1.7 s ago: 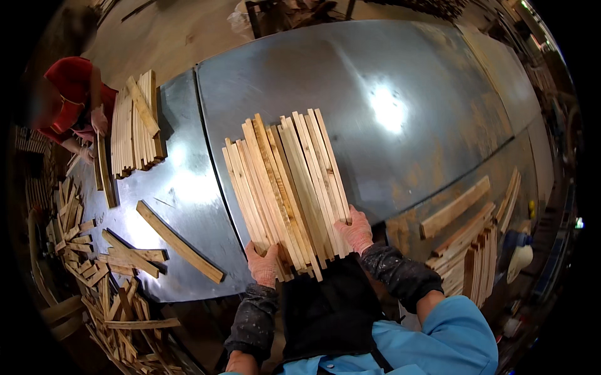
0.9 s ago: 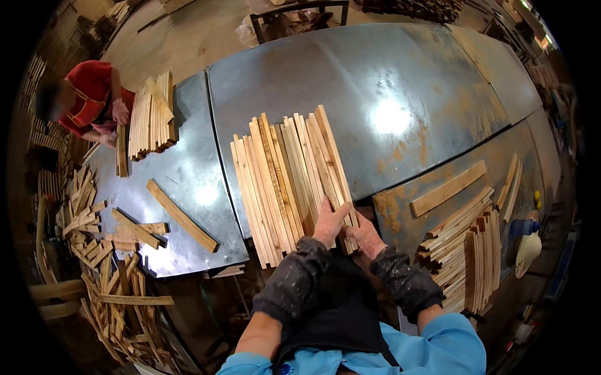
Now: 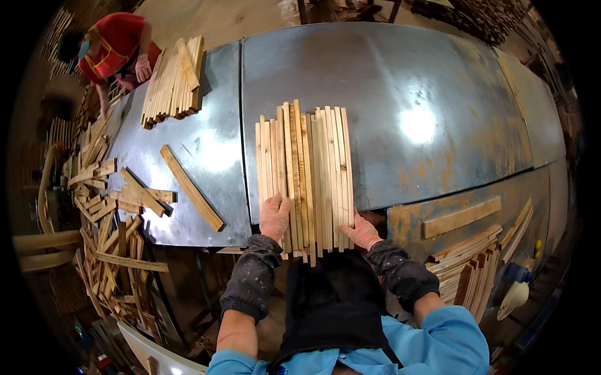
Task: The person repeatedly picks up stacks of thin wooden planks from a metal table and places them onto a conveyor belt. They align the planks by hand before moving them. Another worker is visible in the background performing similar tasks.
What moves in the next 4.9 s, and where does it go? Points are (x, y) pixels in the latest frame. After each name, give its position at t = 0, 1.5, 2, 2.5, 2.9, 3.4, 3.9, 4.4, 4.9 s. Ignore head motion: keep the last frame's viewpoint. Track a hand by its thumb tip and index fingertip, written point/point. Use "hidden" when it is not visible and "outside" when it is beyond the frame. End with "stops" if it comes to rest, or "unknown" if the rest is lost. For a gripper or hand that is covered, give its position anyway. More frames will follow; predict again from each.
first stack of thin wooden planks: (310, 183) (341, 168) (313, 179) (304, 169) (302, 173) (196, 306) outside outside outside
small bunch of yellowish planks: (296, 178) (225, 258) (209, 256) stops
left hand: (291, 202)/(275, 189) (225, 254)/(214, 263) (214, 246)/(206, 242) (282, 196)/(264, 183) (288, 208)/(274, 197) (222, 306)/(201, 296) outside outside outside
right hand: (341, 228)/(352, 207) (369, 157)/(378, 156) (358, 169)/(366, 167) (340, 178)/(354, 176) (343, 174)/(346, 176) (234, 224)/(236, 213) (209, 374)/(205, 360) outside/(188, 373) outside

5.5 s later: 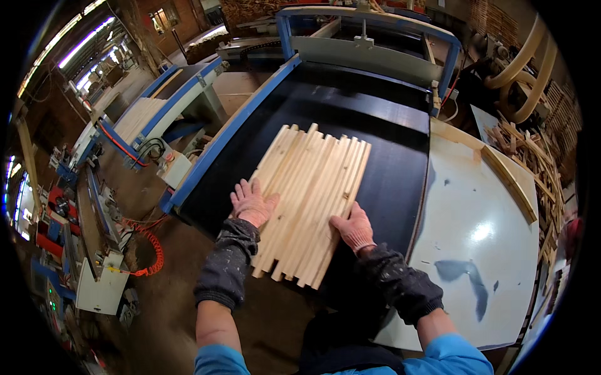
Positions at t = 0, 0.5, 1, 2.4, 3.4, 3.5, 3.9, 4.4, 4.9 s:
first stack of thin wooden planks: (306, 202) (247, 173) (243, 166) (247, 169) stops
orange-toned wooden plank: (266, 164) (211, 163) hidden hidden hidden hidden hidden hidden hidden
long narrow wooden planks: (510, 182) (510, 182) (510, 182) (382, 186) (274, 193) (274, 193) hidden hidden hidden
left hand: (279, 197)/(255, 179) (267, 210)/(253, 185) (297, 228)/(292, 197) (409, 224)/(398, 223) (215, 213)/(214, 190) (180, 213)/(181, 196) (151, 218)/(155, 214) (164, 157)/(169, 152) (186, 88)/(189, 87)
right hand: (333, 218)/(345, 208) (265, 189)/(279, 184) (457, 204)/(465, 199) (412, 273)/(415, 246) (268, 198)/(276, 180) (231, 179)/(238, 158) (151, 143)/(156, 132) (209, 163)/(216, 163) (239, 185)/(241, 186)

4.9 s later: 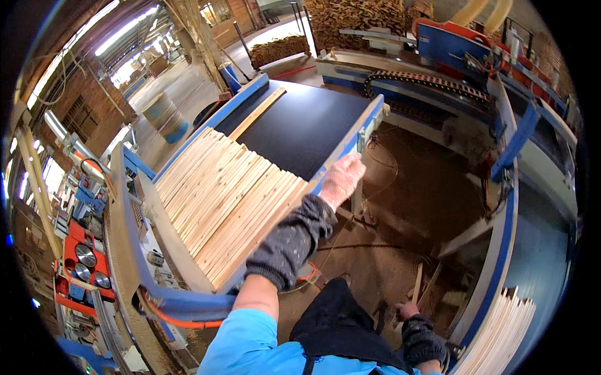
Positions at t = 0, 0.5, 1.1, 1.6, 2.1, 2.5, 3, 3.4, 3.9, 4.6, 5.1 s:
single flat wooden plank: (256, 113) (256, 113) (269, 108) (289, 100) (306, 108) (304, 153) (296, 153) (304, 145) (304, 149) (275, 183) (257, 204)
left hand: (362, 166)/(358, 158) (264, 125)/(258, 122) (268, 117)/(259, 113) (265, 128)/(257, 111) (281, 162)/(267, 147) (294, 181)/(276, 166) (275, 196)/(253, 196) (257, 210)/(244, 211) (251, 210)/(242, 217) (246, 216)/(234, 223) (244, 213)/(230, 218)
right hand: (397, 309)/(394, 307) (386, 209)/(386, 213) (350, 130)/(346, 133) (332, 80)/(337, 63) (336, 84)/(322, 71) (326, 85)/(314, 81) (338, 131)/(327, 127) (338, 129)/(327, 122) (323, 132)/(314, 128) (297, 154)/(293, 149) (301, 150)/(303, 143)

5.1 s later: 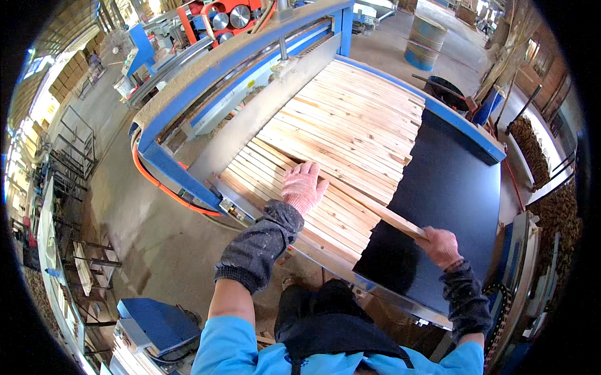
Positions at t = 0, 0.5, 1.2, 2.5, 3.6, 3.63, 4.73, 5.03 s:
single flat wooden plank: (346, 189) (325, 179) (328, 167) hidden hidden hidden hidden hidden
left hand: (324, 182)/(315, 164) (317, 201)/(308, 183) (229, 262)/(229, 257) (158, 278)/(159, 279) (128, 329)/(129, 327) (128, 330)/(129, 329) (118, 370)/(119, 369) outside
right hand: (415, 240)/(426, 239) (379, 216)/(393, 215) (386, 205)/(402, 193) (113, 222)/(116, 221) (110, 278)/(111, 276) (106, 282)/(107, 280) (98, 340)/(99, 339) (98, 350)/(99, 349)

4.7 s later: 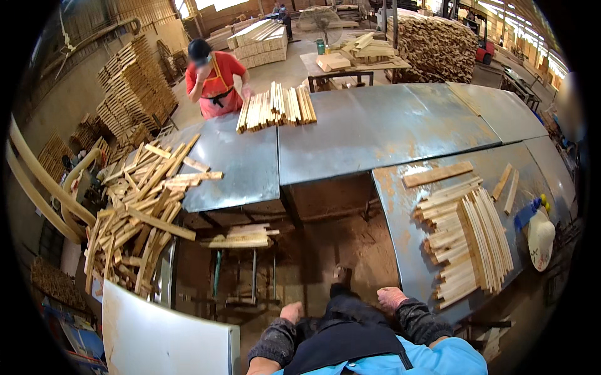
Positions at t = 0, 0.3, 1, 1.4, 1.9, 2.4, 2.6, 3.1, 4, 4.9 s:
second stack of thin wooden planks: (289, 107) (289, 107) (289, 107) (289, 107) (289, 107) (285, 106) (285, 108) (285, 111) (276, 110) (275, 107)
small bunch of long pale planks: (277, 97) (277, 97) (277, 97) (277, 97) (277, 97) (277, 99) (278, 101) (278, 102) (265, 98) (260, 95)
left hand: (302, 305)/(302, 309) (289, 293)/(288, 297) (286, 159)/(288, 162) (270, 133)/(262, 139) (268, 131)/(264, 135) (273, 119)/(265, 125) (273, 110)/(263, 116) (279, 121)/(270, 125) (275, 125)/(266, 131) (281, 115)/(272, 125)
right hand: (380, 299)/(380, 300) (368, 249)/(369, 247) (336, 155)/(343, 155) (320, 128)/(327, 124) (312, 124)/(317, 122) (305, 116)/(315, 118) (303, 115)/(313, 115) (305, 121)/(312, 121) (295, 114)/(300, 112) (280, 116)/(286, 120)

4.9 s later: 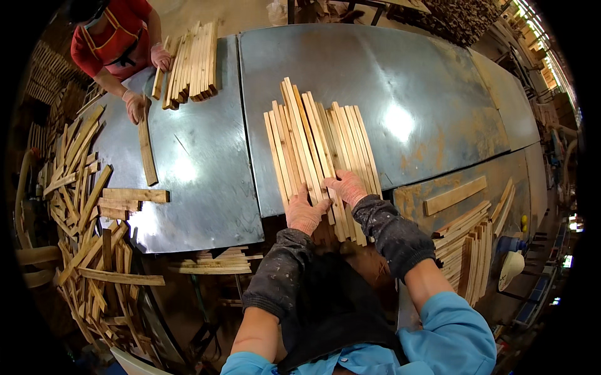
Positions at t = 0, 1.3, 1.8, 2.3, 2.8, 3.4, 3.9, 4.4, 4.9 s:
second stack of thin wooden planks: (327, 169) (319, 162) (320, 163) (321, 165) (326, 166) (337, 171) (353, 223) (272, 303) (266, 370)
small bunch of long pale planks: (310, 155) (444, 200) (469, 272) (450, 272) (470, 281) (470, 281) (470, 281) hidden hidden
left hand: (329, 203)/(302, 184) (299, 191)/(294, 181) (291, 189)/(277, 175) (286, 213)/(262, 199) (276, 197)/(253, 181) (298, 189)/(274, 169) (324, 253)/(295, 223) (276, 323)/(239, 311) (273, 370)/(258, 365)
right hand: (327, 180)/(334, 176) (375, 217)/(398, 184) (438, 294)/(457, 282) (438, 297)/(453, 286) (432, 233)/(444, 220) (380, 181)/(385, 161) (389, 220)/(388, 197) (320, 272)/(297, 244) (264, 361)/(245, 356)

